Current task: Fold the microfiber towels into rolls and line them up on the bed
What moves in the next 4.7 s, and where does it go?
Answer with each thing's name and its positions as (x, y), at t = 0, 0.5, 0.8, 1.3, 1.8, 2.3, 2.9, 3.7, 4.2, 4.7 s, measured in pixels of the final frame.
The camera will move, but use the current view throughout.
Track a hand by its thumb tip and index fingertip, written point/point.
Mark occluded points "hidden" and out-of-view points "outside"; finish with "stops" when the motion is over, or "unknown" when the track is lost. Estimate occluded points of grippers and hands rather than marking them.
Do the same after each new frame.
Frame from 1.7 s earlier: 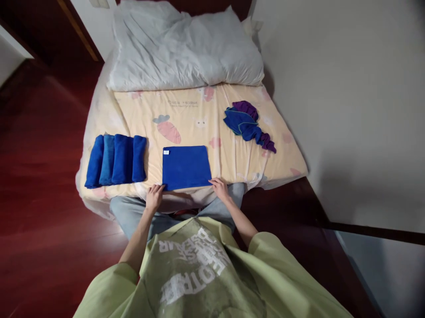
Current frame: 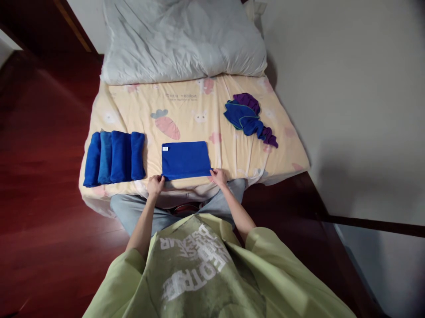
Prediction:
blue microfiber towel with white label: (185, 161) (186, 161) (186, 161) (185, 159) (186, 167) (186, 165) (186, 163) (186, 164) (186, 163) (186, 172)
left hand: (163, 176)/(163, 179) (163, 176)/(163, 180) (164, 178)/(166, 175) (165, 179)/(170, 172) (162, 188)/(166, 181) (163, 178)/(161, 177) (162, 174)/(162, 176) (163, 175)/(160, 174) (165, 180)/(169, 171) (161, 189)/(168, 180)
right hand: (211, 171)/(212, 173) (211, 171)/(211, 173) (210, 174)/(206, 170) (209, 174)/(204, 168) (213, 180)/(206, 175) (211, 173)/(210, 171) (210, 169)/(211, 173) (210, 170)/(210, 166) (209, 174)/(205, 168) (213, 181)/(206, 175)

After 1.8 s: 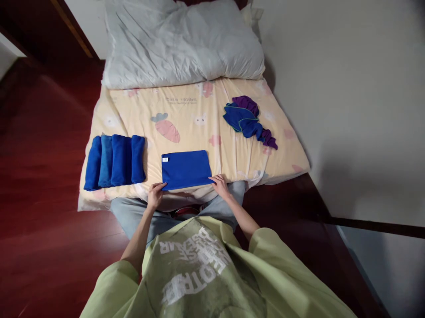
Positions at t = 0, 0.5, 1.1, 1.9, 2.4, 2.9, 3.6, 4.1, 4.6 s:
left hand: (162, 190)/(167, 183) (163, 181)/(162, 179) (162, 177)/(162, 179) (163, 178)/(161, 176) (165, 182)/(169, 173) (162, 191)/(168, 183) (162, 184)/(161, 182) stops
right hand: (213, 182)/(206, 177) (211, 175)/(210, 173) (210, 171)/(211, 174) (210, 172)/(210, 168) (209, 176)/(205, 170) (213, 183)/(206, 177) (210, 176)/(210, 175) stops

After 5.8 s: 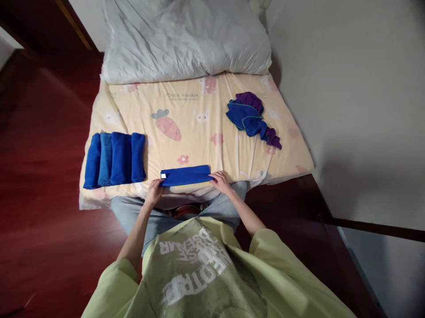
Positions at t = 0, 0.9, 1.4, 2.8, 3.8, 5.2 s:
blue microfiber towel with white label: (186, 176) (185, 173) (185, 173) (171, 182) (153, 165) (144, 153)
left hand: (162, 186)/(164, 181) (160, 173)/(159, 171) (162, 175)/(163, 173) (157, 155)/(159, 158) (145, 136)/(147, 139) (148, 154)/(149, 145)
right hand: (211, 180)/(207, 176) (208, 169)/(208, 167) (208, 173)/(204, 171) (171, 199)/(169, 198) (150, 177)/(148, 180) (198, 208)/(192, 206)

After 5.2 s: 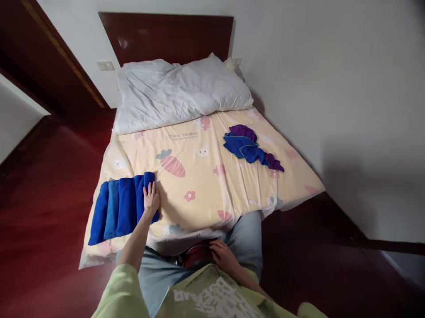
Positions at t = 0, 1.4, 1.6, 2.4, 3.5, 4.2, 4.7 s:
purple microfiber towel: (244, 132) (244, 130) (243, 131) (293, 109) (236, 201) (226, 188) (238, 175)
left hand: (156, 195)/(156, 186) (204, 201)/(202, 201) (204, 202)/(203, 201) (204, 202)/(202, 200) (182, 271)/(181, 260) unknown
right hand: (214, 252)/(206, 250) (257, 158)/(265, 154) (261, 155)/(265, 150) (356, 80)/(346, 81) (253, 237)/(262, 218) unknown

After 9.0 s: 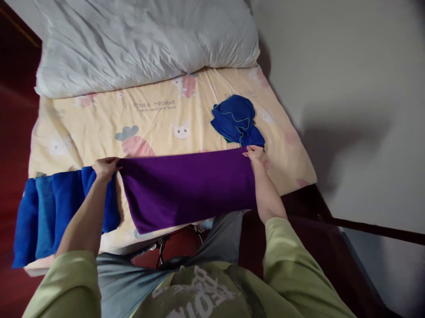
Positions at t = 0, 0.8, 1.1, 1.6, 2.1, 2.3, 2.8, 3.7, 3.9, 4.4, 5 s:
purple microfiber towel: (191, 189) (188, 186) (186, 186) (188, 185) (195, 181) (198, 184) (200, 185) (204, 188) (203, 187) (199, 186) (191, 185)
left hand: (121, 156)/(120, 158) (150, 163)/(138, 156) (150, 164)/(138, 156) (150, 164)/(137, 156) (150, 164)/(136, 156) (164, 179)/(155, 168) (162, 192)/(155, 182) (134, 220)/(131, 228) (130, 226)/(127, 233) (162, 211)/(155, 199) (150, 210)/(135, 201)
right hand: (245, 146)/(246, 147) (229, 149)/(230, 143) (243, 130)/(245, 128) (231, 153)/(239, 148) (231, 156)/(240, 149) (226, 173)/(233, 162) (226, 181)/(232, 170) (235, 188)/(241, 178) (235, 188)/(241, 178) (235, 186)/(241, 177) (241, 184)/(249, 176)

